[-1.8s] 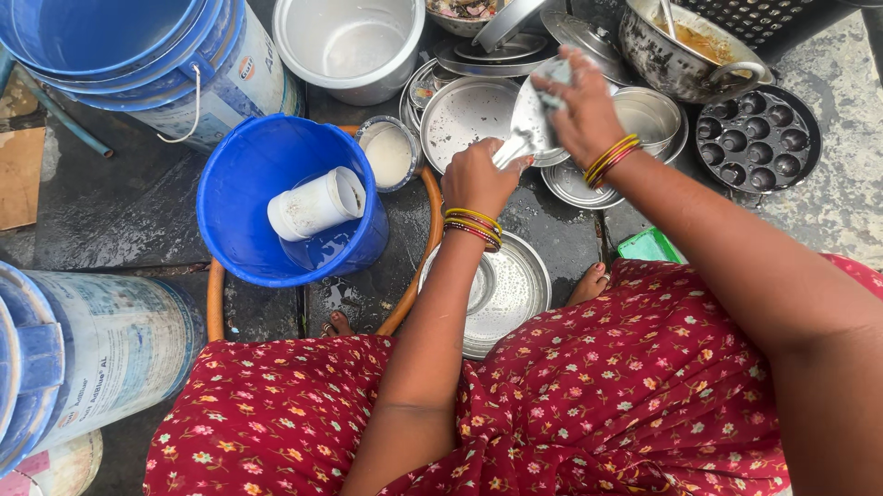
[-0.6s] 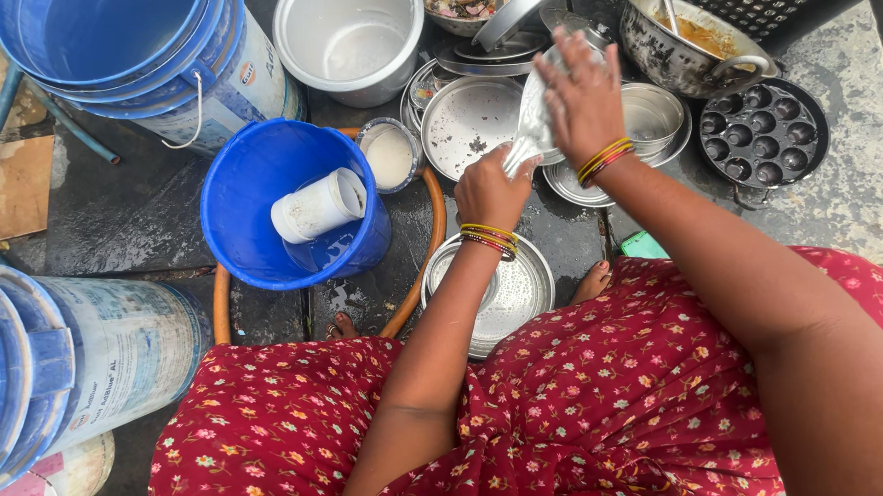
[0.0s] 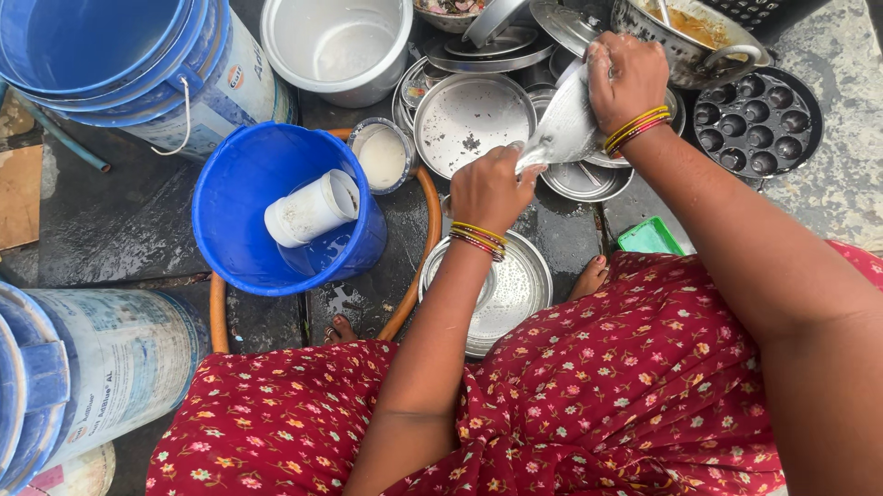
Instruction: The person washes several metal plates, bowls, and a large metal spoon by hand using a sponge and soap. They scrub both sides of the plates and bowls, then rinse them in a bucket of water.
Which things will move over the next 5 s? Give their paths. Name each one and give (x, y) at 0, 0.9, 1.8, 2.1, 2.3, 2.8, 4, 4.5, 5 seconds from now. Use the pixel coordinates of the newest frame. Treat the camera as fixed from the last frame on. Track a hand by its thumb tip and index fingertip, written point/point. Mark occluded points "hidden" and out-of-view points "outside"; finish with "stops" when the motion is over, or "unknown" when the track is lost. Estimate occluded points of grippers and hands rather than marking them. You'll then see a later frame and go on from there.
large metal serving spoon: (556, 131) (571, 128) (488, 108) (449, 130) (457, 131) (454, 132) (494, 190) (491, 206) (511, 202)
soapy scrubbing sponge: (596, 58) (631, 47) (523, 124) (537, 153) (526, 143) (547, 137) (557, 166) (561, 164) hidden
left hand: (537, 168)/(518, 150) (551, 171)/(526, 152) (460, 110)/(465, 113) (391, 111)/(379, 96) (409, 108)/(389, 92) (396, 110)/(381, 95) (452, 201)/(448, 185) (492, 221)/(488, 196) (498, 216)/(496, 202)
right hand: (592, 48)/(595, 45) (641, 31)/(640, 55) (511, 126)/(499, 119) (524, 158)/(518, 162) (520, 158)/(518, 163) (539, 135)/(523, 135) (546, 182)/(567, 178) (557, 178)/(561, 169) (551, 191)/(558, 185)

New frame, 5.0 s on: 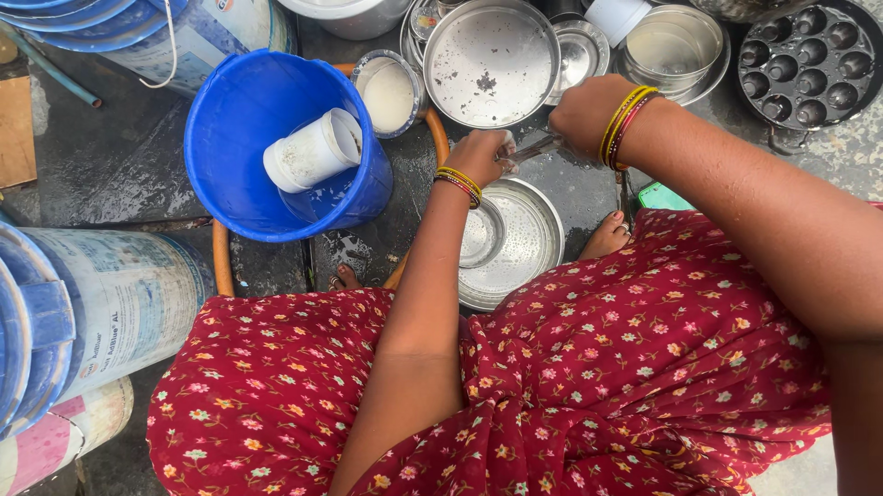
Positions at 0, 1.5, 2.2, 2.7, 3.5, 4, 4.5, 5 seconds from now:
large metal serving spoon: (524, 152) (497, 112) (537, 71) (574, 41) (536, 57) (472, 196) (467, 209) (484, 166)
soapy scrubbing sponge: hidden (524, 124) (562, 17) (527, 71) (512, 91) (641, 46) hidden hidden
left hand: (509, 168)/(508, 152) (486, 108)/(487, 112) (528, 106)/(529, 106) (550, 115)/(546, 103) (523, 111)/(518, 110) (458, 202)/(456, 205) (429, 236)/(425, 235) (442, 224)/(435, 214)
right hand: (569, 139)/(577, 132) (543, 146)/(545, 144) (579, 38)/outside (566, 57)/(535, 23) (557, 102)/(533, 76) (661, 46)/(654, 31) (571, 145)/(583, 140) (563, 174)/(561, 175)

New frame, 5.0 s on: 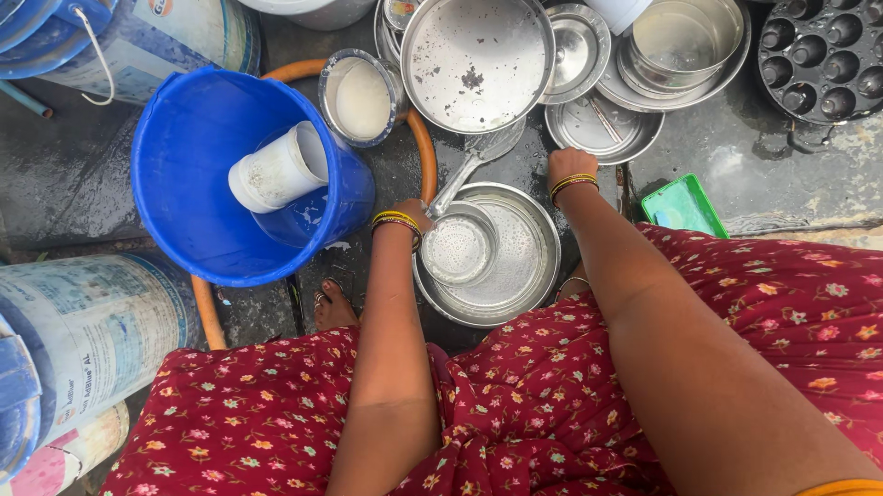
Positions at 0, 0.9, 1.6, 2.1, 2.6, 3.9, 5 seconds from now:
large metal serving spoon: (473, 160) (474, 188) hidden hidden (318, 368) stops
soapy scrubbing sponge: hidden (618, 53) (570, 101) (494, 100) (474, 141) (514, 76) (469, 152)
shallow round steel plate: (604, 118) (607, 144) (502, 174) (525, 139) (481, 90) (524, 203) (447, 138)
left hand: (430, 226)/(423, 213) (478, 169)/(472, 151) (485, 112)/(484, 80) (450, 84)/(470, 68) (409, 85)/(417, 74) (467, 87)/(475, 63) (414, 71)/(408, 37)
right hand: (562, 165)/(561, 165) (619, 81)/(621, 50) (570, 144)/(559, 81) (498, 138)/(478, 88) (496, 173)/(449, 139) (550, 98)/(502, 89) (482, 199)/(459, 132)

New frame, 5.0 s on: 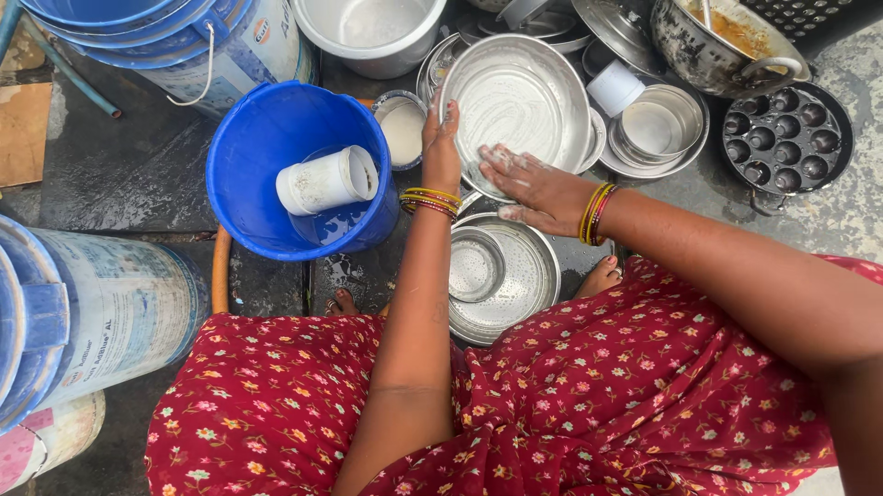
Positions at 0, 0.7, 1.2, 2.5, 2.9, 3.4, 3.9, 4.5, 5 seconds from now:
soapy scrubbing sponge: (497, 165) (539, 101) (576, 44) hidden hidden (562, 82) (533, 121) (534, 73) (593, 49)
shallow round steel plate: (516, 117) (501, 128) (561, 107) (602, 101) (598, 103) (571, 162) (517, 89) (579, 116) (588, 136)
left hand: (456, 101)/(451, 79) (454, 106)/(461, 102) (539, 153)/(533, 113) (589, 169)/(587, 119) (584, 166)/(577, 116) (569, 162)/(561, 120) (450, 88)/(499, 71) (512, 109)/(549, 96) (558, 152)/(565, 149)
right hand: (505, 203)/(489, 150) (541, 159)/(528, 126) (561, 71)/(570, 38) unknown

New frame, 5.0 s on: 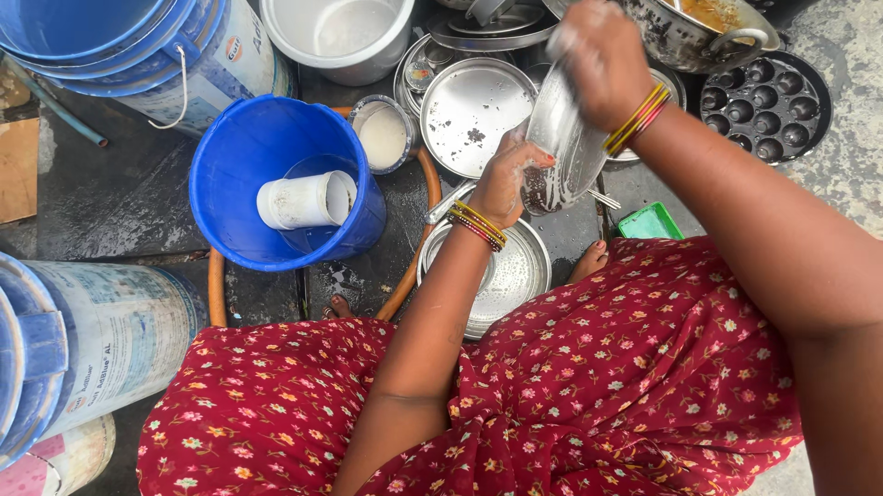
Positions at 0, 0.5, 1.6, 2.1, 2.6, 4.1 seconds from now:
soapy scrubbing sponge: (563, 45) hidden (512, 70) (519, 82) (594, 48) (518, 137)
shallow round steel plate: (567, 131) (577, 108) (553, 112) (541, 102) (515, 106) (486, 90)
left hand: (539, 149)/(546, 145) (541, 162)/(547, 140) (492, 96)/(534, 85) (476, 101)/(513, 87) (435, 120)/(454, 96) (403, 100)/(423, 95)
right hand: (579, 36)/(570, 42) (610, 11)/outside (517, 85)/(504, 35) (517, 105)/(517, 47) (619, 4)/outside (518, 162)/(498, 142)

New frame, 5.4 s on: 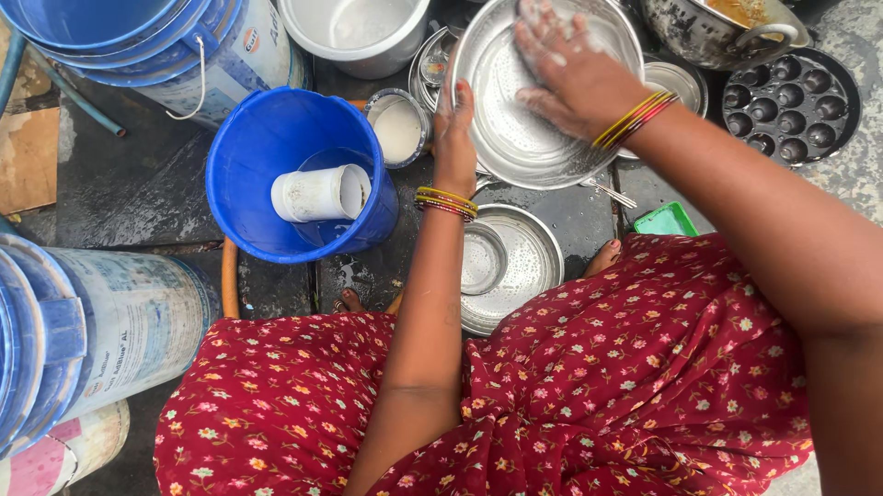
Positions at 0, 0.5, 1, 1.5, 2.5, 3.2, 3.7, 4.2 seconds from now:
soapy scrubbing sponge: (541, 34) (491, 119) (478, 138) (510, 139) (562, 135) (603, 129) (583, 176) (578, 170)
shallow round steel plate: (544, 88) (538, 98) (521, 77) (548, 84) (485, 115) (438, 256) (464, 250) (463, 249)
left hand: (461, 80)/(458, 47) (465, 84)/(466, 51) (434, 100)/(419, 86) (453, 97)/(443, 87) (425, 115)/(412, 91) (421, 218)/(423, 207) (430, 224)/(435, 209) (457, 186)/(452, 169)
right hand: (522, 98)/(518, 28) (498, 178)/(473, 123) (492, 177)/(460, 138) (521, 157)/(501, 132) (566, 152)/(539, 135) (614, 139)/(596, 135) (574, 184)/(597, 171) (571, 175)/(579, 169)

